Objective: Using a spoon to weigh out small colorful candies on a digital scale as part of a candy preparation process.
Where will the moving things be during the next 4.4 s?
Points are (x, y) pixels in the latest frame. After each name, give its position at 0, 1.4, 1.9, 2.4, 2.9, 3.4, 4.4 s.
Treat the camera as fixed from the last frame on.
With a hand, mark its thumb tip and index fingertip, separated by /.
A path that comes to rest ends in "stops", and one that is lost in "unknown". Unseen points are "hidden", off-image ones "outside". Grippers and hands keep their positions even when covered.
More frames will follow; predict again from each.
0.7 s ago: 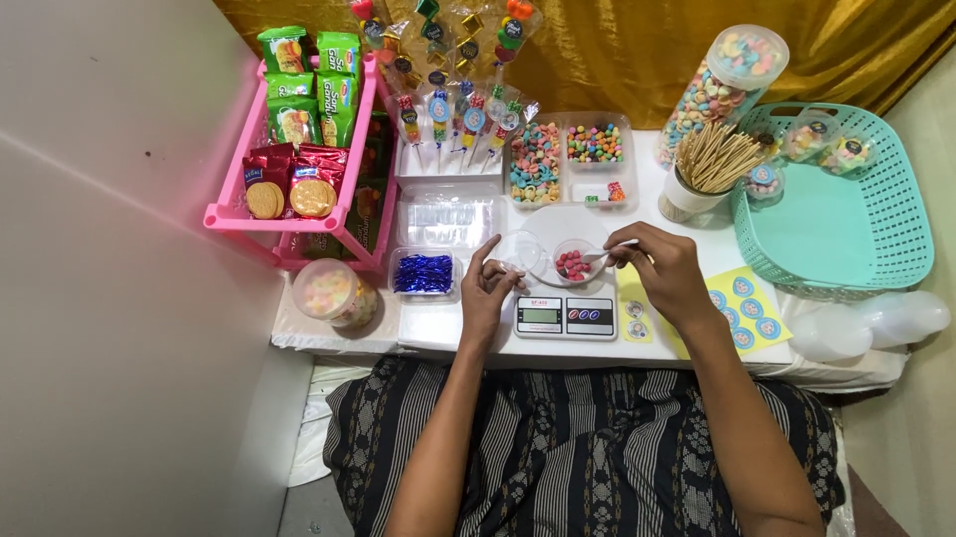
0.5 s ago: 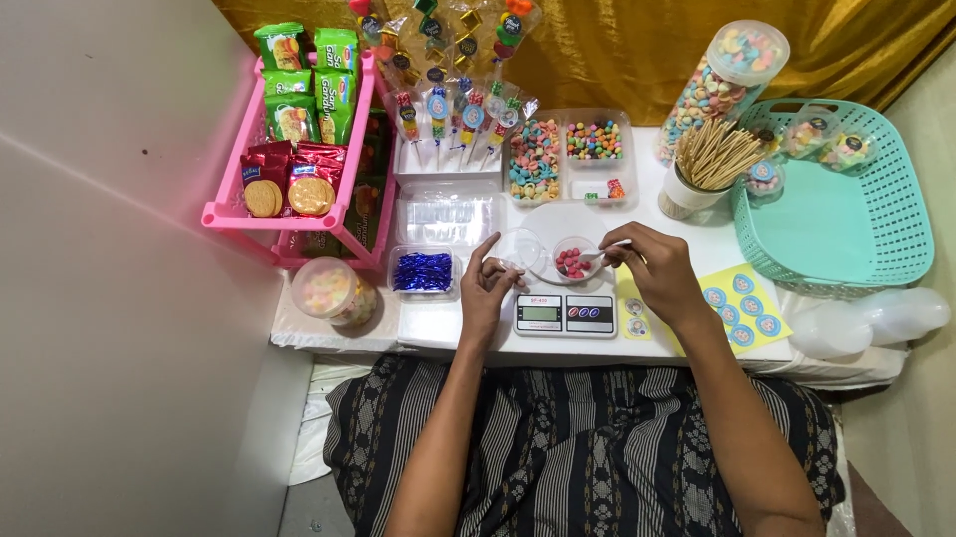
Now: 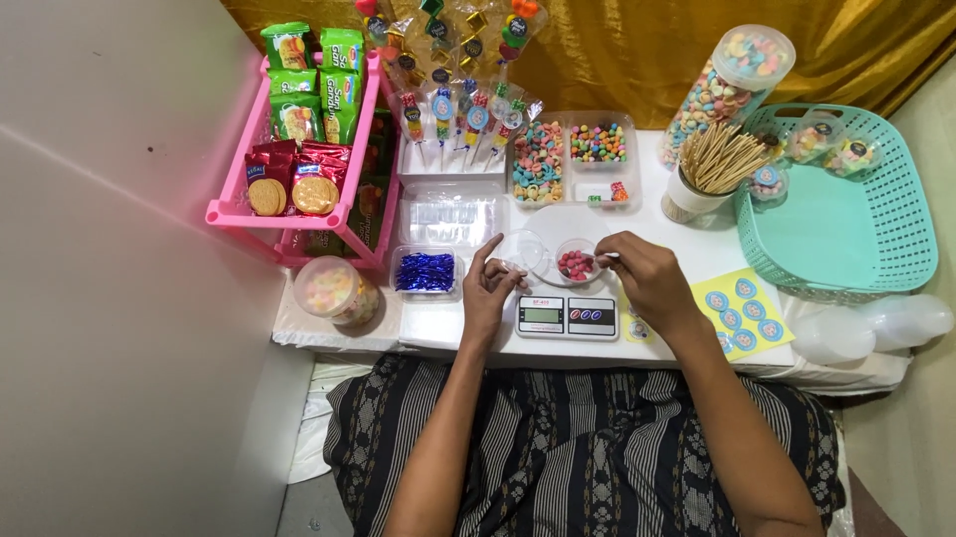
small white plastic spoon: (600, 258) (622, 146) (626, 151) (613, 143) (608, 141) (613, 141) (597, 253)
right hand: (597, 251)/(595, 252) (637, 134)/(621, 137) (658, 151)/(644, 145) (641, 135)/(625, 134) (643, 141)/(625, 135) (654, 146)/(636, 140) (615, 241)/(598, 247)

